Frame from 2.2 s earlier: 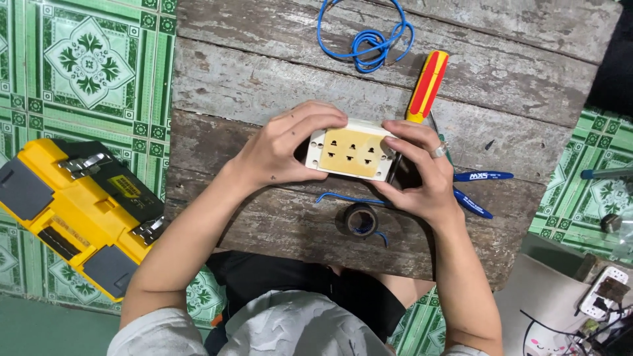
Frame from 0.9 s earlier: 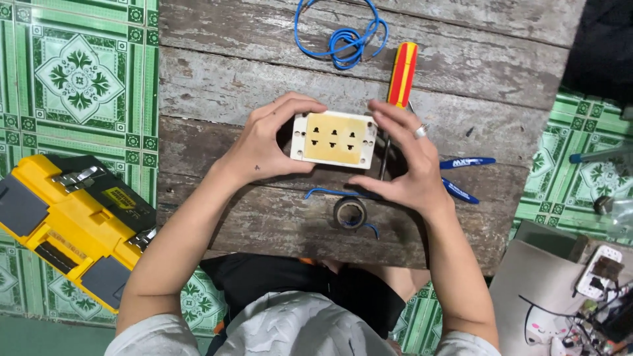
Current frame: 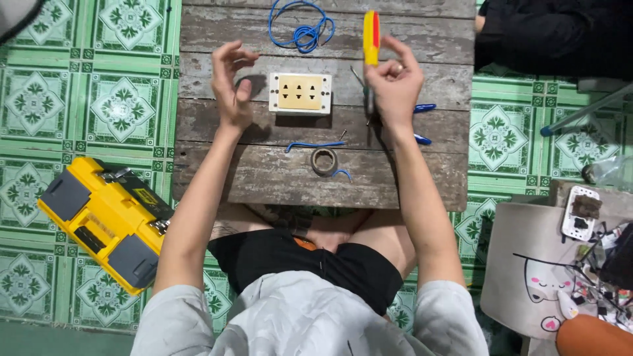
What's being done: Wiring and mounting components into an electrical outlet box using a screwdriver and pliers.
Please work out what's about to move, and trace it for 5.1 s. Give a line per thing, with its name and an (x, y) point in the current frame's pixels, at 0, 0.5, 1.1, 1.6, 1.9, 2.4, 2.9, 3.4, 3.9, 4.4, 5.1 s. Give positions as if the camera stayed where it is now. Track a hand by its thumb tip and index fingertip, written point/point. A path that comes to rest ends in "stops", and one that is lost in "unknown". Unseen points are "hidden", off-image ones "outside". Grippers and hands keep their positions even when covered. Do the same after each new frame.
yellow and red screwdriver: (371, 55) (423, 38) (416, 39) (411, 48) (418, 49) (426, 48) (431, 56) (370, 56) (356, 61) (349, 67) (367, 60)
small metal screw: (343, 134) hidden hidden (344, 98) (341, 97) (337, 89) hidden hidden hidden hidden hidden
left hand: (250, 81)/(245, 44) (341, 132)/(341, 122) (338, 99)/(345, 95) (341, 93)/(348, 89) (341, 95)/(348, 93) (337, 90)/(344, 90) (333, 89)/(338, 91) (325, 88)/(323, 88) (323, 88)/(320, 82) (325, 94)/(328, 67) (323, 97)/(332, 69)
right hand: (368, 70)/(385, 36) (390, 53)/(411, 20) (389, 54)/(409, 32) (385, 59)/(410, 36) (389, 60)/(428, 30) (392, 60)/(444, 40) (384, 66)/(443, 44) (337, 74)/(365, 36) (331, 77)/(349, 44) (325, 78)/(330, 81) (329, 86)/(329, 76)

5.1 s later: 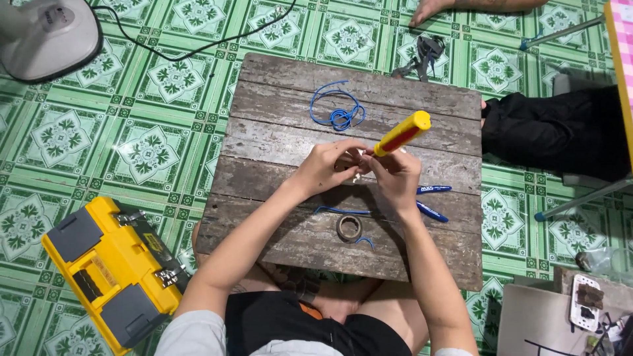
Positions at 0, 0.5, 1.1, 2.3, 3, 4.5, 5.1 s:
yellow and red screwdriver: (397, 138) (387, 133) (395, 127) (379, 144) (367, 139) (383, 132) (380, 140)
right hand: (363, 156)/(366, 149) (363, 151)/(365, 151) (365, 151)/(366, 143) (356, 160)/(358, 148) (358, 158)/(357, 154) (361, 156)/(357, 149) (356, 158)/(354, 155)

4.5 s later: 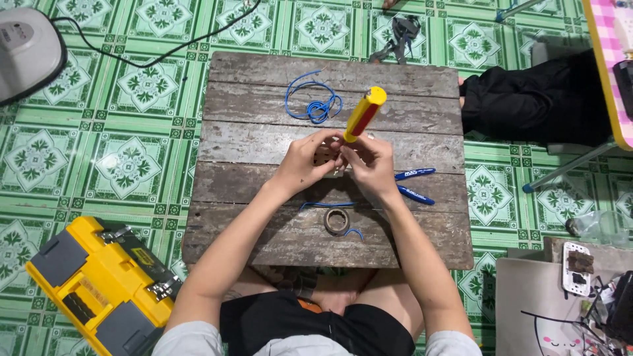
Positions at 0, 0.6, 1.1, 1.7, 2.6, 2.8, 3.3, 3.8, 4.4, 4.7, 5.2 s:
yellow and red screwdriver: (361, 119) (359, 127) (360, 121) (362, 135) (369, 133) (367, 133) (354, 122) (356, 120) (360, 125) (357, 120) (351, 123)

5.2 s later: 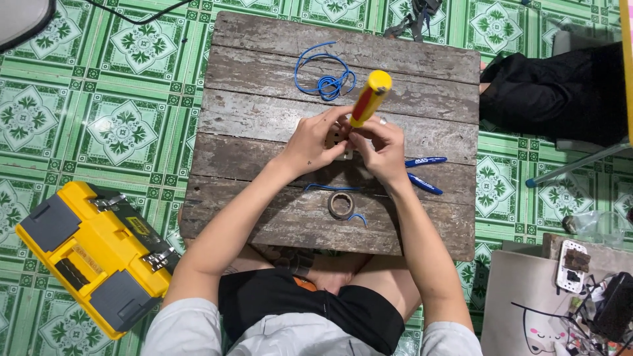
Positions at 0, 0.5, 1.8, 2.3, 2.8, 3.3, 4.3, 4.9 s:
white outlet box with yellow socket face: (332, 138) (333, 138) (327, 138) (312, 143) (310, 148) (324, 137) (314, 143) (327, 146)
yellow and red screwdriver: (367, 103) (360, 100) (360, 108) (378, 110) (446, 113) (445, 112) (454, 115) (455, 112)
left hand: (344, 142)/(358, 108) (347, 141)/(357, 112) (344, 141)/(355, 112) (343, 138)/(357, 112) (325, 163)/(340, 127) (326, 142)/(334, 99) (294, 152)/(305, 113) (334, 168)/(327, 97)
right hand: (347, 132)/(346, 127) (350, 130)/(349, 123) (354, 129)/(355, 100) (356, 121)/(366, 103) (419, 116)/(433, 103) (423, 124)/(434, 106) (434, 125)/(442, 108) (440, 118)/(445, 100)

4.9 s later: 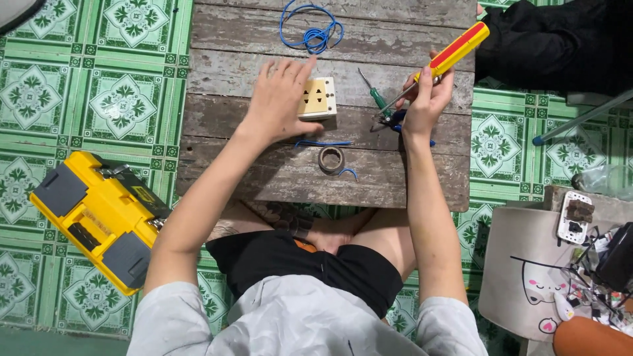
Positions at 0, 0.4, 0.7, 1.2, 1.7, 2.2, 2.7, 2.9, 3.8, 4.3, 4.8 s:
yellow and red screwdriver: (445, 61) (441, 62) (445, 62) (447, 63) (414, 51) (364, 54) (355, 63) (355, 59) (367, 52) (365, 61) (336, 62)
left hand: (323, 129)/(311, 52) (370, 125)/(373, 105) (374, 123)/(377, 114) (372, 119)/(377, 112) (338, 106)/(347, 80) (325, 106)/(337, 82) (326, 105)/(335, 77) (327, 108)/(337, 79) (328, 111)/(334, 83) (327, 106)/(335, 85) (329, 111)/(340, 82)
right hand: (429, 68)/(435, 49) (429, 69)/(433, 49) (436, 69)/(436, 49) (433, 70)/(440, 50) (380, 71)/(406, 33) (333, 76)/(354, 36) (330, 88)/(332, 68) (333, 86)/(332, 77) (339, 96)/(334, 74) (337, 88)/(336, 82) (326, 89)/(327, 86)

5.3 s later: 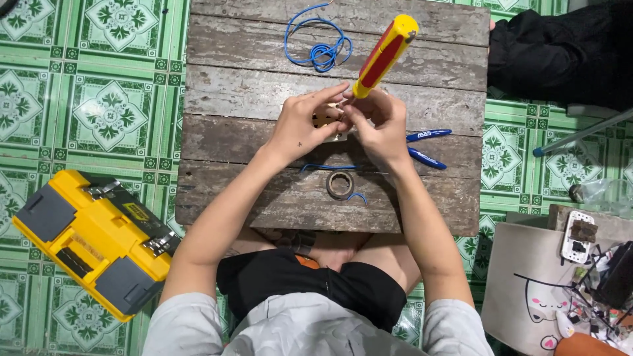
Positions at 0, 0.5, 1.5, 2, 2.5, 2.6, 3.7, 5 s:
yellow and red screwdriver: (380, 62) (358, 95) (358, 78) (371, 86) stops
right hand: (346, 106)/(346, 99) (334, 114)/(337, 113) (337, 110)/(339, 104) (337, 113)/(339, 96) (338, 110)/(341, 101) (339, 110)/(338, 102) (339, 111)/(341, 100) (339, 112)/(338, 108)

